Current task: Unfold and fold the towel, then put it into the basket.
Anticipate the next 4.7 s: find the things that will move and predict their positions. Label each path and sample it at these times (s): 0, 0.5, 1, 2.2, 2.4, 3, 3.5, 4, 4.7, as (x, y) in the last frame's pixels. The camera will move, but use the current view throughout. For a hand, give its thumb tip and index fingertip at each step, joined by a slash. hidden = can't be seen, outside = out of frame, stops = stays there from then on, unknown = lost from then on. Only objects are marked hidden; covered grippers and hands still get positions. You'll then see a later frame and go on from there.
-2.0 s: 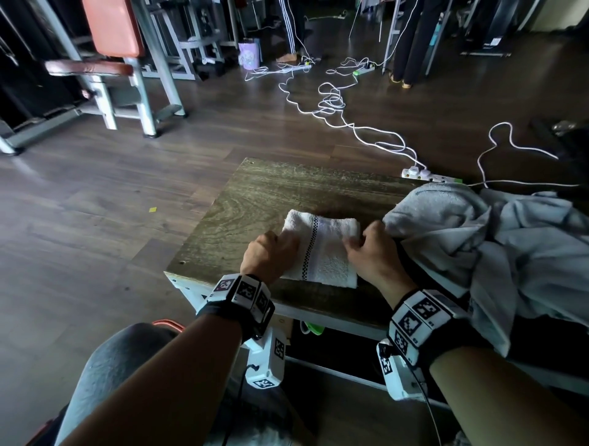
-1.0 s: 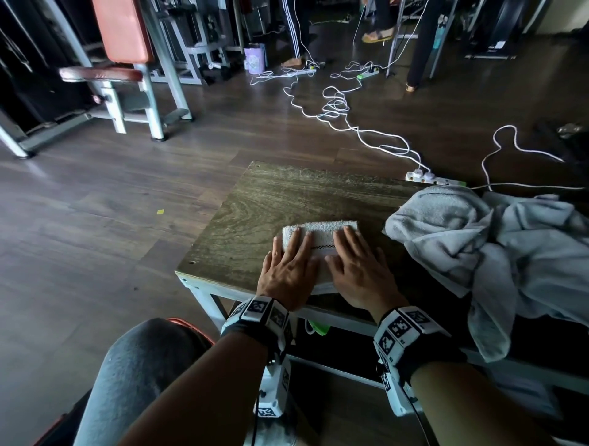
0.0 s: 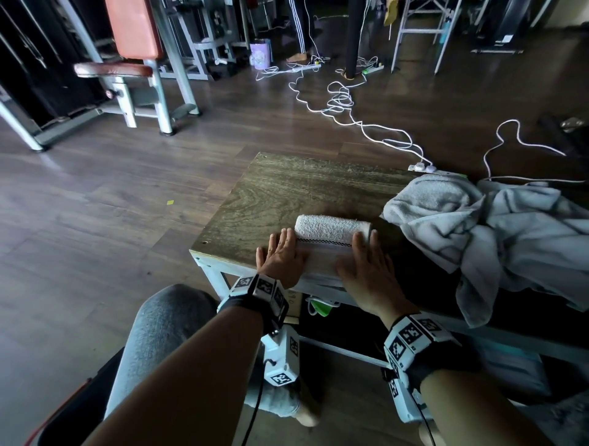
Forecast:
white towel with checkered stripe: (329, 250) (330, 270) (302, 250) (131, 380) (154, 379) (174, 371) (161, 368) hidden hidden
left hand: (304, 251)/(294, 230) (324, 253)/(313, 261) (289, 236)/(280, 229) (120, 390)/(126, 391) (140, 387)/(148, 389) (176, 378)/(178, 380) (139, 332)/(147, 338) (187, 257)/(197, 266) (401, 273)/(404, 282)
right hand: (338, 262)/(357, 234) (343, 277)/(367, 244) (336, 251)/(340, 248) (154, 350)/(150, 350) (160, 361)/(166, 362) (177, 366)/(190, 356) (143, 318)/(156, 318) (202, 245)/(214, 265) (452, 287)/(461, 278)

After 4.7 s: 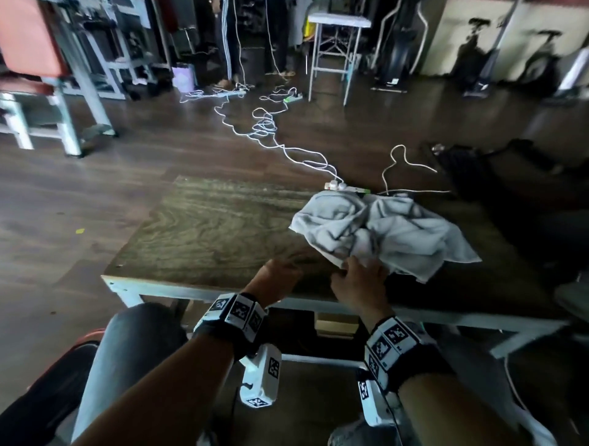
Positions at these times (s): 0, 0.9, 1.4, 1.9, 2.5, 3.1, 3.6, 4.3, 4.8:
white towel with checkered stripe: (331, 223) (331, 217) (305, 194) (293, 206) (303, 224) (289, 216) (269, 213) (293, 230) (296, 210)
left hand: (299, 272)/(302, 279) (323, 220)/(327, 218) (262, 139)/(257, 131) (275, 142)/(275, 146) (304, 152)/(288, 177) (241, 185)/(221, 194) (242, 179)/(228, 187) (275, 174)/(273, 145) (249, 146)/(252, 151)
right hand: (336, 277)/(345, 271) (318, 244)/(326, 234) (332, 156)/(330, 156) (286, 157)/(285, 145) (321, 174)/(322, 136) (353, 153)/(360, 139) (310, 174)/(318, 180) (286, 194)/(301, 186) (318, 202)/(319, 184)

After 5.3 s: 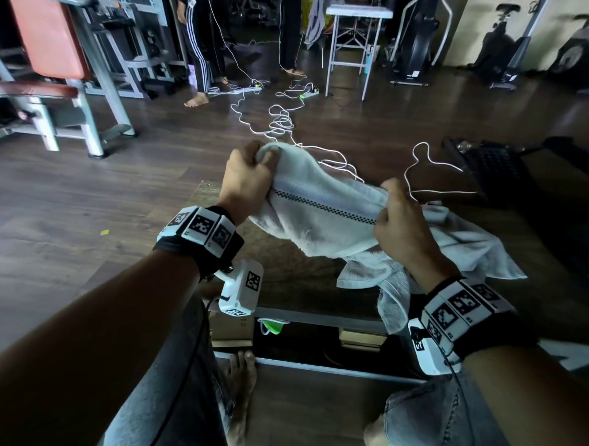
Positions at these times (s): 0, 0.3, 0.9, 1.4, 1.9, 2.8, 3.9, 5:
white towel with checkered stripe: (318, 210) (322, 277) (310, 274) (294, 249) (298, 245) (317, 152) (316, 262) (309, 249)
left hand: (272, 150)/(270, 161) (288, 263)/(285, 255) (304, 257)/(300, 243) (262, 213)/(249, 227) (292, 213)/(286, 212) (269, 119)/(271, 120) (246, 240)/(241, 248) (265, 200)/(260, 200)
right hand: (385, 212)/(381, 192) (371, 259)/(372, 263) (307, 223)/(304, 228) (347, 222)/(346, 221) (314, 212)/(312, 216) (369, 138)/(371, 145) (401, 251)/(400, 257) (349, 208)/(350, 208)

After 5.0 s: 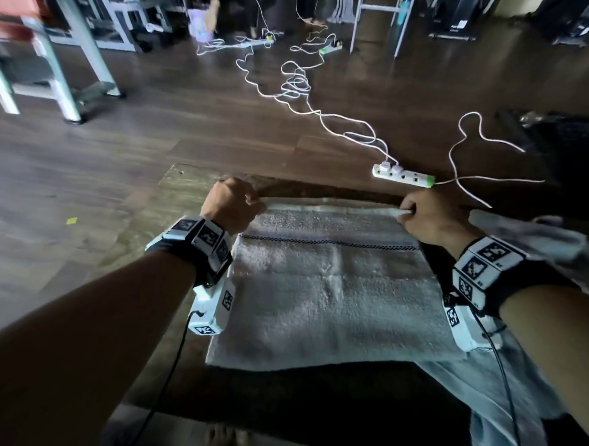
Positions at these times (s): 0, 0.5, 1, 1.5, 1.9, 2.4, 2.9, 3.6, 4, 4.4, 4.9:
white towel with checkered stripe: (331, 285) (342, 286) (398, 405) (416, 379) (396, 351) (417, 349) (406, 354) (402, 352) (406, 359) stops
left hand: (265, 204)/(257, 203) (250, 217)/(246, 217) (341, 356)/(344, 321) (445, 308)/(416, 303) (404, 266)/(406, 254) (419, 279)/(432, 277) (417, 251)/(426, 254) (417, 251)/(414, 257) (414, 255)/(418, 269) (435, 260)/(418, 266) (342, 335)/(327, 346)
right hand: (399, 220)/(402, 222) (441, 227)/(431, 225) (502, 370)/(486, 372) (461, 284)/(455, 276) (417, 254)/(415, 238) (495, 238)/(475, 234) (450, 245)/(440, 244) (448, 250)/(429, 244) (445, 256)/(440, 249) (457, 266)/(436, 253) (520, 236)/(512, 231)

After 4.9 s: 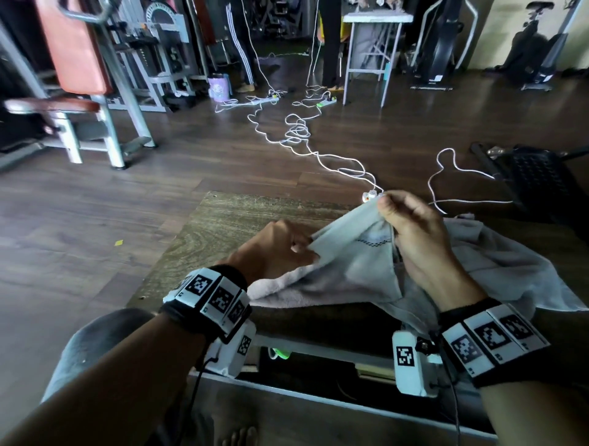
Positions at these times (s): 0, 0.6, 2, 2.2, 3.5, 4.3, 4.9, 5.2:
white towel with checkered stripe: (341, 262) (324, 257) (279, 200) (281, 272) (280, 262) stops
left hand: (312, 258)/(304, 261) (246, 236)/(244, 235) (174, 189)/(180, 195) (197, 266)/(196, 266) (219, 234)/(211, 237) (221, 281)/(205, 278) (212, 276)/(197, 273) (231, 297)/(241, 283)
right hand: (376, 197)/(376, 197) (400, 188)/(397, 192) (377, 186)/(374, 189) (369, 256)/(368, 260) (334, 225)/(339, 226) (373, 277)/(384, 284) (356, 274)/(364, 284) (338, 291)/(338, 290)

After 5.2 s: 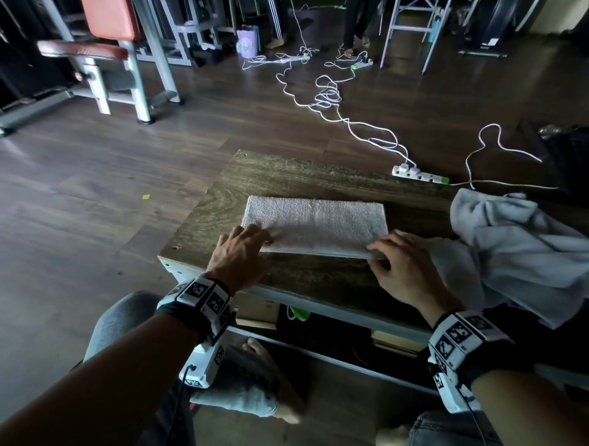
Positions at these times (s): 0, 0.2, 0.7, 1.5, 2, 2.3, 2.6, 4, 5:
white towel with checkered stripe: (316, 227) (317, 245) (315, 244) (312, 245) (309, 249) (316, 258) (323, 254) (338, 258) (328, 244)
left hand: (262, 255)/(272, 243) (272, 244)/(277, 241) (314, 243)/(312, 219) (294, 242)/(274, 216) (279, 257)/(247, 242) (266, 265)/(272, 253) (279, 261)/(292, 255) (323, 215)/(309, 233) (325, 230)/(322, 217)
right hand: (371, 260)/(371, 260) (366, 248)/(372, 260) (323, 245)/(325, 222) (337, 234)/(361, 214) (342, 256)/(339, 238) (333, 315)/(323, 268) (330, 304)/(326, 281) (364, 240)/(365, 261) (357, 242)/(358, 253)

